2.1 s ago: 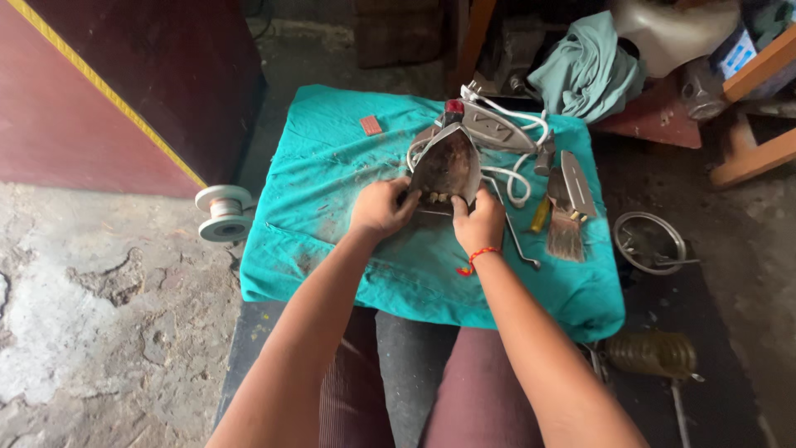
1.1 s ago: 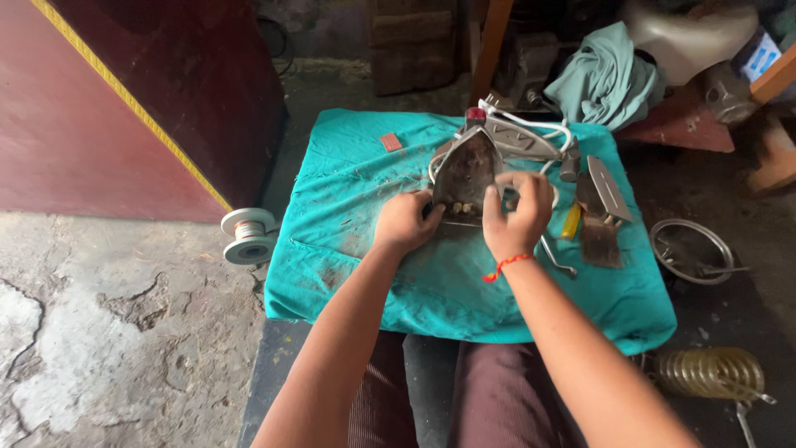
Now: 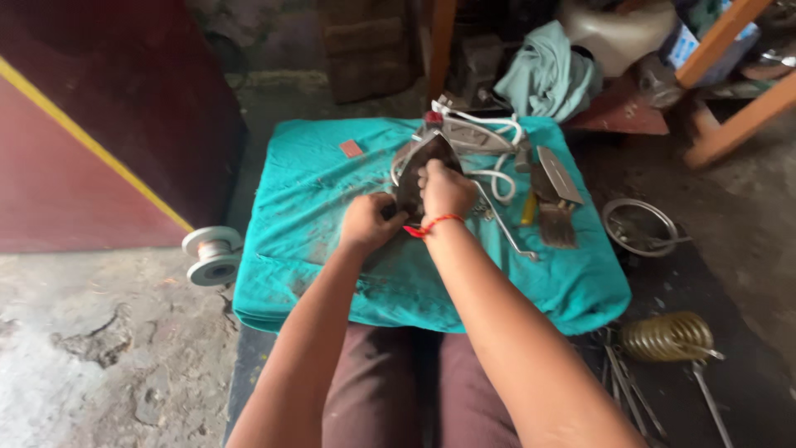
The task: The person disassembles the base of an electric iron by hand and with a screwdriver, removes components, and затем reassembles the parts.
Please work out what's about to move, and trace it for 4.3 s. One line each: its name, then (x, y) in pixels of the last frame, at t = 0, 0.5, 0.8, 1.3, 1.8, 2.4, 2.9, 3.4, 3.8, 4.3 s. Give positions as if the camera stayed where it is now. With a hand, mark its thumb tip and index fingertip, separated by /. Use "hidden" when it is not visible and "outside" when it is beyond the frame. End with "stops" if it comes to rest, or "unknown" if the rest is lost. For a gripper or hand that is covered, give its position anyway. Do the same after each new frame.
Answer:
left hand: (406, 218)/(398, 209) (401, 214)/(396, 205) (398, 210)/(395, 202) (401, 201)/(390, 202) (393, 198)/(385, 201) (392, 199)/(387, 200) (396, 195)/(389, 192) stops
right hand: (433, 160)/(423, 169) (427, 213)/(432, 214) (437, 215)/(449, 215) (453, 205)/(460, 208) (450, 208)/(456, 210) (454, 204)/(458, 205) stops

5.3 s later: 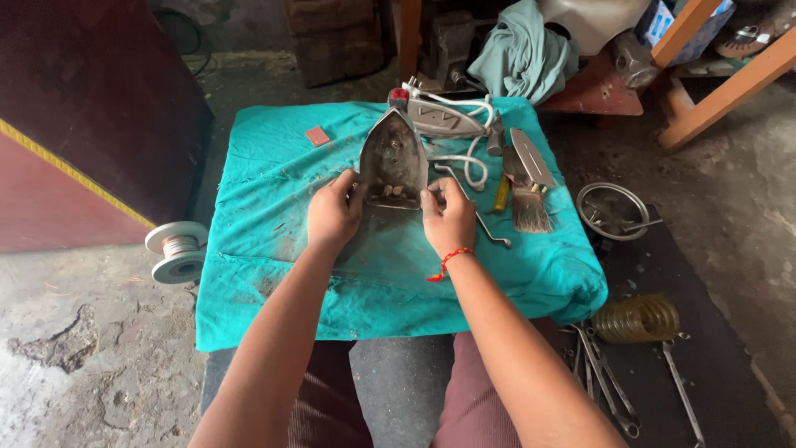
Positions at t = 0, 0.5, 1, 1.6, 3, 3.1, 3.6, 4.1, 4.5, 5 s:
straight silver ring spanner: hidden (490, 264) (490, 264) (485, 256) (429, 183) (425, 189) (440, 175) (446, 156) (477, 171) (473, 163)
left hand: (363, 186)/(357, 185) (363, 186)/(357, 186) (362, 186)/(344, 175) (444, 234)/(455, 220) (368, 194)/(359, 179) (368, 193)/(360, 179) (370, 194)/(363, 177) (371, 196)/(361, 175) (372, 199)/(361, 178) (375, 192)/(361, 185)
right hand: (423, 192)/(431, 192) (423, 193)/(430, 190) (419, 200)/(430, 194) (428, 196)/(434, 198) (429, 180)/(432, 190) (420, 184)/(422, 199) (433, 176)/(444, 196) (442, 160)/(460, 162) (475, 175)/(466, 188) (475, 177)/(462, 173)

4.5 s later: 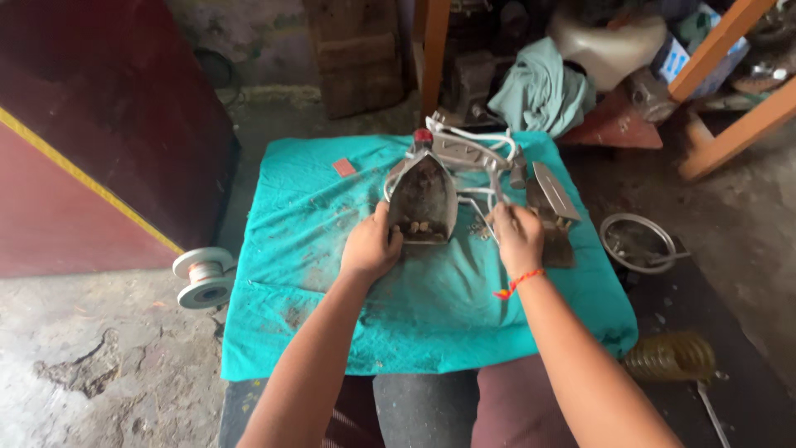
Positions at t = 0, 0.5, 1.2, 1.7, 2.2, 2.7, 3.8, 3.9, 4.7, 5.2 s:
electric iron metal shell with black and red handle: (422, 199) (421, 198) (421, 198) (422, 198) (421, 198) (422, 198) (416, 195) (418, 193) (418, 174) (422, 186)
straight silver ring spanner: (500, 203) (495, 196) (494, 220) (493, 214) (488, 219) (492, 215) (428, 236) (427, 233) (417, 217) (456, 209)
right hand: (497, 207)/(488, 219) (496, 208)/(484, 204) (502, 217)/(482, 205) (485, 216)/(480, 206) (482, 217)/(476, 209) (487, 211)/(481, 199) (424, 210)/(411, 220) (426, 208)/(413, 221) (417, 190)/(406, 207) (440, 191)/(444, 212)

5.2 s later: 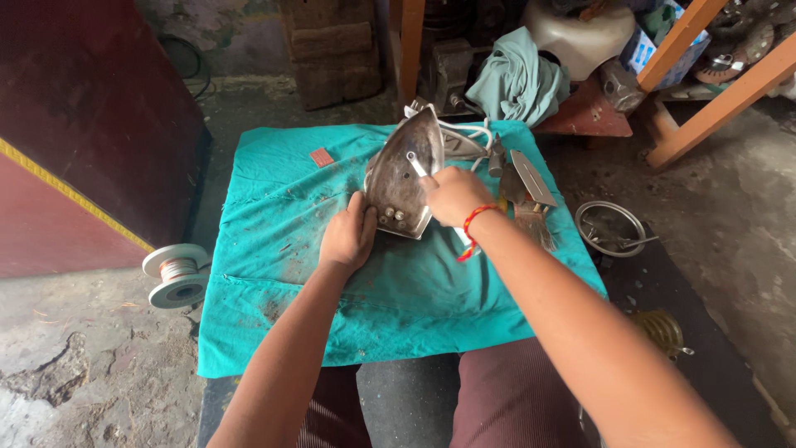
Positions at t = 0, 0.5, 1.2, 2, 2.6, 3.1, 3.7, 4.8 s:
electric iron metal shell with black and red handle: (404, 174) (407, 178) (409, 185) (409, 190) (411, 193) (414, 195) (412, 189) (405, 168)
straight silver ring spanner: (439, 197) (480, 210) (483, 224) (479, 227) (480, 222) (478, 222) (477, 223) (380, 205)
right hand: (422, 179)/(427, 200) (472, 185)/(465, 209) (480, 194)/(469, 214) (473, 193)/(465, 215) (475, 191)/(467, 212) (475, 195)/(465, 213) (474, 196)/(464, 217) (393, 183)/(384, 183)

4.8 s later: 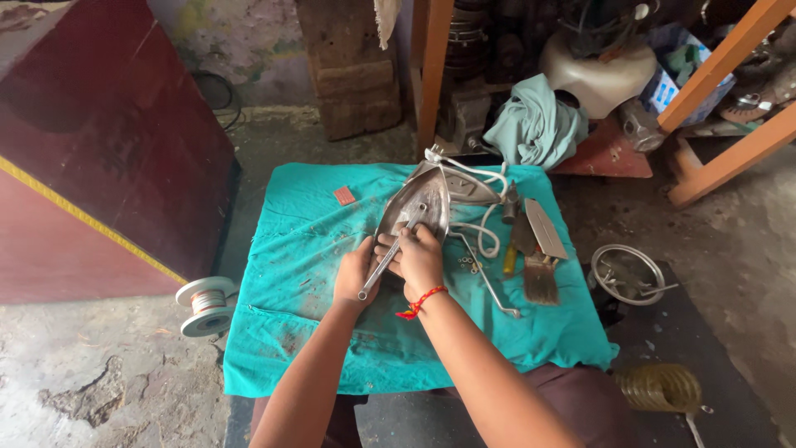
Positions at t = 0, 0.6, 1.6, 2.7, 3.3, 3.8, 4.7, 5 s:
electric iron metal shell with black and red handle: (417, 215) (411, 219) (410, 232) stops
straight silver ring spanner: (392, 251) (421, 255) (457, 239) (469, 254) stops
left hand: (383, 254)/(378, 249) (381, 251)/(378, 249) (376, 244)/(372, 248) (402, 220)/(403, 206) (403, 234)/(400, 219) (398, 225)/(397, 225) (395, 233)/(391, 223) (395, 232)/(391, 223)
right hand: (405, 230)/(396, 229) (417, 230)/(409, 239) (447, 232)/(451, 224) (418, 234)/(430, 223) stops

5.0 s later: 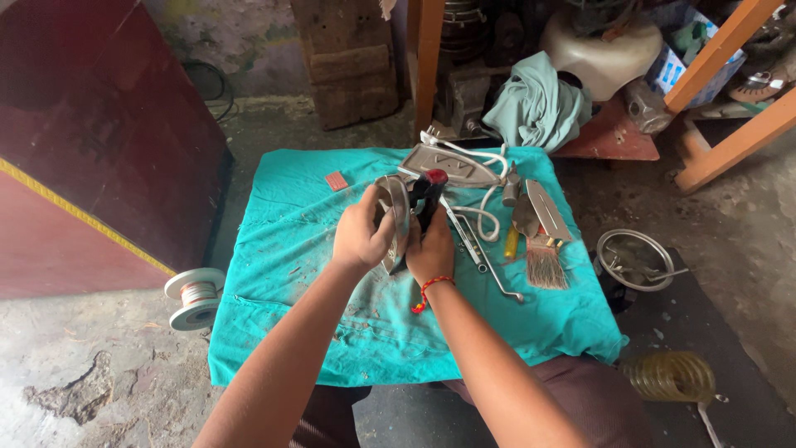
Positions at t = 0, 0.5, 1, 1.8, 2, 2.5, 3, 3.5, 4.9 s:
left hand: (390, 215)/(385, 205) (395, 212)/(390, 203) (389, 204)/(386, 212) (360, 255)/(362, 247) (363, 234)/(360, 222) (394, 203)/(393, 200) (397, 213)/(395, 205) (393, 209)/(392, 204) (351, 253)/(354, 249)

